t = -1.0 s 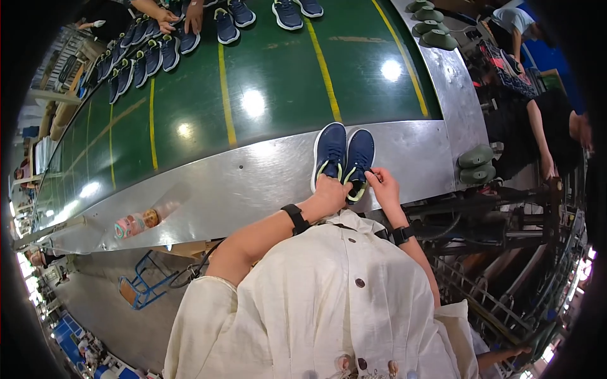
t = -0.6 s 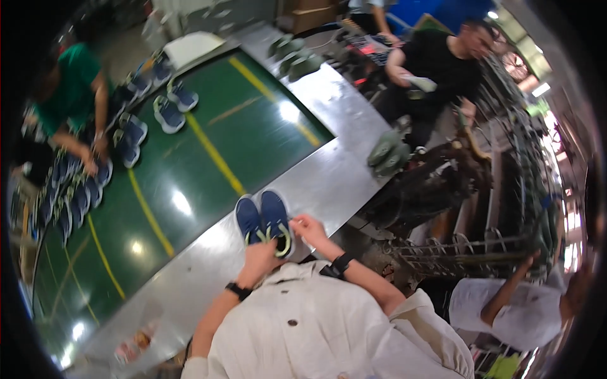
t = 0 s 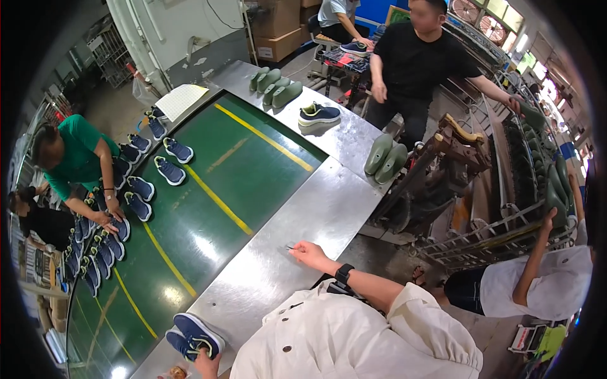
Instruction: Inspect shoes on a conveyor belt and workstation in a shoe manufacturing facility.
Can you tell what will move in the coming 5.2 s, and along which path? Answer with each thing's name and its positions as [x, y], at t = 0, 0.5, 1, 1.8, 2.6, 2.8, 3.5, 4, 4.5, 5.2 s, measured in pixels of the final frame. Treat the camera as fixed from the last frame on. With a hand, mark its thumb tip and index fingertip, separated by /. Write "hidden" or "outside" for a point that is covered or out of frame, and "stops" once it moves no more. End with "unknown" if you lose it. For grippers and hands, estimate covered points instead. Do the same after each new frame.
navy sneaker, left foot: [320, 116] [320, 116] [320, 116] [320, 116] [320, 116] [320, 116] [325, 114] [328, 115] [335, 124] [333, 140]
navy sneaker, right foot: hidden hidden hidden hidden hidden hidden [370, 112] [370, 112] [354, 135] [350, 130]
small black thread snips: [291, 248] [285, 257] [316, 253] [313, 255] [298, 212] [298, 185] [303, 123] [314, 133] hidden hidden
left hand: [219, 353]/[206, 348] [204, 303]/[193, 302] outside/[358, 363] outside [294, 222]/[279, 222] [283, 256]/[269, 254] [279, 280]/[273, 269] [275, 282]/[270, 274] [275, 281]/[270, 271] [282, 273]/[275, 267]
right hand: [291, 251]/[295, 251] [286, 258]/[292, 258] [312, 255]/[317, 257] [310, 259]/[314, 260] [296, 212]/[294, 220] [299, 181]/[299, 187] [302, 127]/[303, 127] [313, 135]/[319, 132] [340, 147]/[342, 141] [343, 146]/[346, 140]

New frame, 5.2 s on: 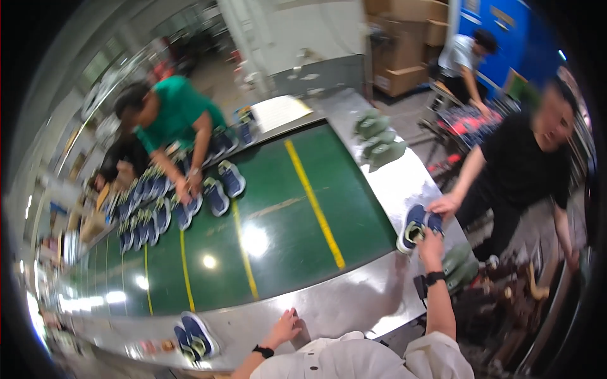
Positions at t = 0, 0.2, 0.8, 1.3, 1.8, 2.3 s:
navy sneaker, left foot: [412, 228] [416, 229] [373, 260] [260, 318] [235, 320] [268, 326]
navy sneaker, right foot: [433, 224] [436, 227] [387, 257] [263, 328] stops
small black thread snips: hidden hidden hidden hidden [260, 334] [309, 325]
left hand: [299, 329]/[297, 320] [299, 324]/[297, 316] [314, 318]/[308, 310] [249, 314]/[265, 309] [215, 318]/[241, 305] [257, 318]/[269, 317]
right hand: [419, 239]/[425, 233] [421, 241]/[427, 235] [375, 274]/[383, 262] [283, 332]/[286, 327] [254, 337]/[255, 324] [304, 329]/[308, 322]

